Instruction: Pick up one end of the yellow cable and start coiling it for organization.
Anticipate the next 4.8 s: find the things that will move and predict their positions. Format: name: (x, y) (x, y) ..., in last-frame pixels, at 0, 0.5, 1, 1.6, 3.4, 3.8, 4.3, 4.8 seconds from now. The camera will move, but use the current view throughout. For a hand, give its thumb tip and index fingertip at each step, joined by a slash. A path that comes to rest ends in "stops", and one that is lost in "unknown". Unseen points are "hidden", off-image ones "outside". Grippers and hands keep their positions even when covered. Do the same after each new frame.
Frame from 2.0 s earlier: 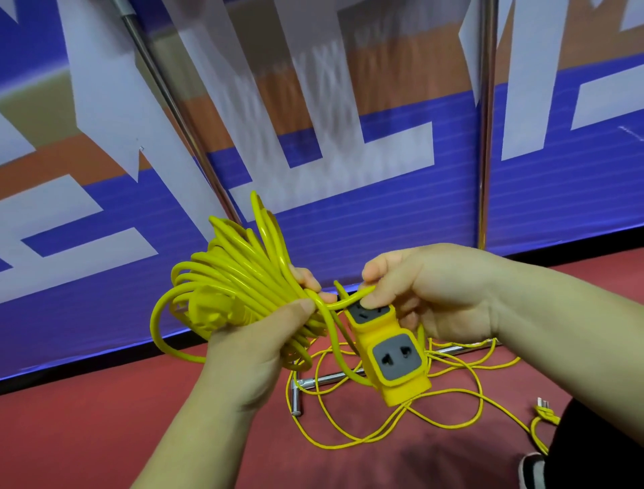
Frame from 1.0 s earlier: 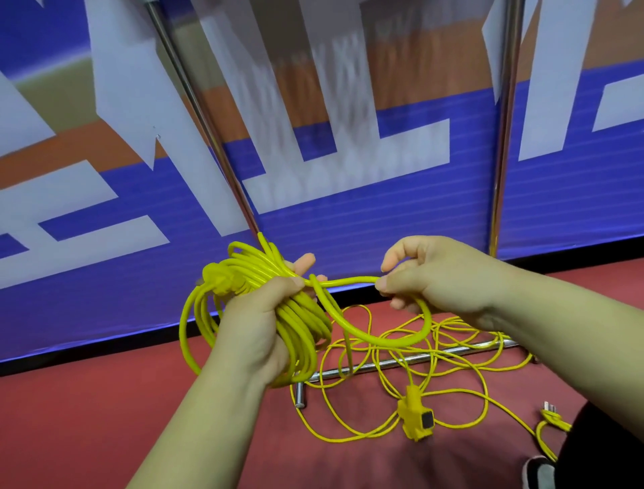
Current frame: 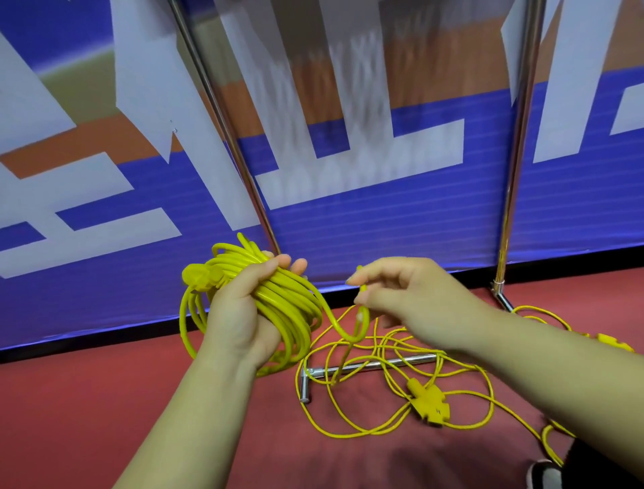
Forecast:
yellow extension cable: (274, 297) (247, 296) (252, 312) (311, 312) (260, 309) (280, 319) (326, 330) (340, 315)
right hand: (360, 295)/(347, 284) (380, 332)/(391, 330) (385, 306)/(402, 302) (373, 262)/(380, 259) (395, 256)/(386, 257) (385, 253)/(382, 244) (364, 233)/(361, 228) (350, 244)/(352, 222)

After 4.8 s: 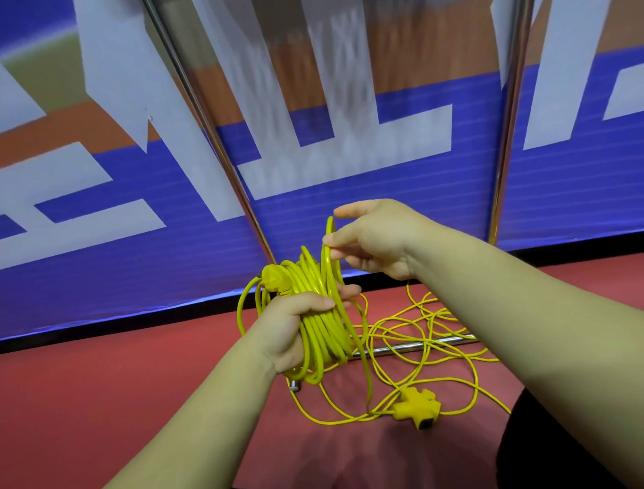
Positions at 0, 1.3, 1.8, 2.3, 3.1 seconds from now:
yellow extension cable: (314, 313) (262, 271) (192, 287) (225, 299) (326, 295)
right hand: (325, 240)/(328, 216) (335, 313)/(336, 312) unknown

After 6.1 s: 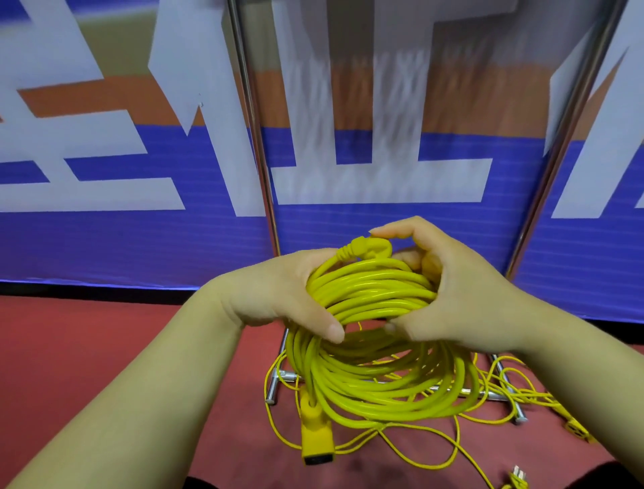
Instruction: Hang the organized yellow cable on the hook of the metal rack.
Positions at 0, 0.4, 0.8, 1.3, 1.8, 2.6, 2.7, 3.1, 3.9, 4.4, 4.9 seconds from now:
yellow extension cable: hidden (383, 305) (366, 317) (367, 338) (374, 309) (316, 178) (293, 111) outside outside outside outside

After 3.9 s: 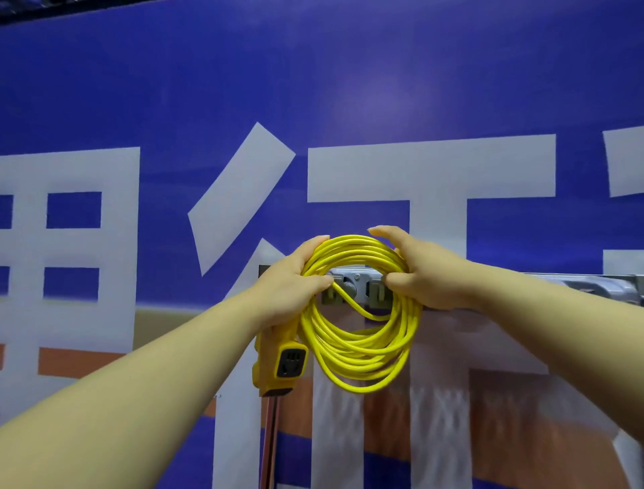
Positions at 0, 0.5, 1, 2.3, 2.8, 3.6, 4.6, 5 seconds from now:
left hand: (332, 271)/(329, 231) (321, 285)/(324, 234) (335, 296)/(331, 234) (331, 268)/(331, 235) (330, 264)/(334, 238) (323, 263)/(325, 243) (373, 273)/(368, 242) (377, 269)/(368, 242)
right hand: (384, 276)/(368, 228) (371, 266)/(360, 230) (381, 266)/(363, 241) (383, 277)/(377, 250) (384, 283)/(374, 254) (391, 290)/(384, 261) (393, 283)/(390, 274) (390, 280)/(392, 279)

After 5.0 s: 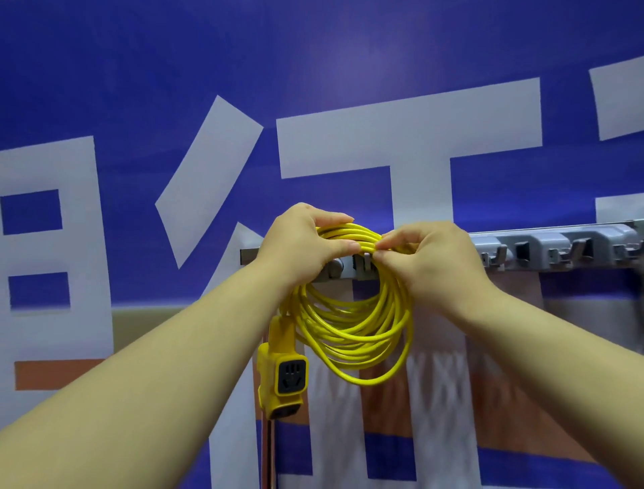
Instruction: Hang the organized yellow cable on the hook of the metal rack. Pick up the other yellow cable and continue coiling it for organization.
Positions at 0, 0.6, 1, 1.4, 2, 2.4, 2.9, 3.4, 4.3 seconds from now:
yellow extension cable: (352, 311) (348, 316) (346, 310) (337, 297) stops
left hand: (359, 239)/(347, 211) (345, 258)/(337, 207) (307, 285)/(281, 231) outside/(327, 392) outside outside unknown
right hand: (374, 249)/(376, 247) (377, 262)/(366, 259) (382, 284)/(378, 252) outside/(444, 407) outside outside unknown

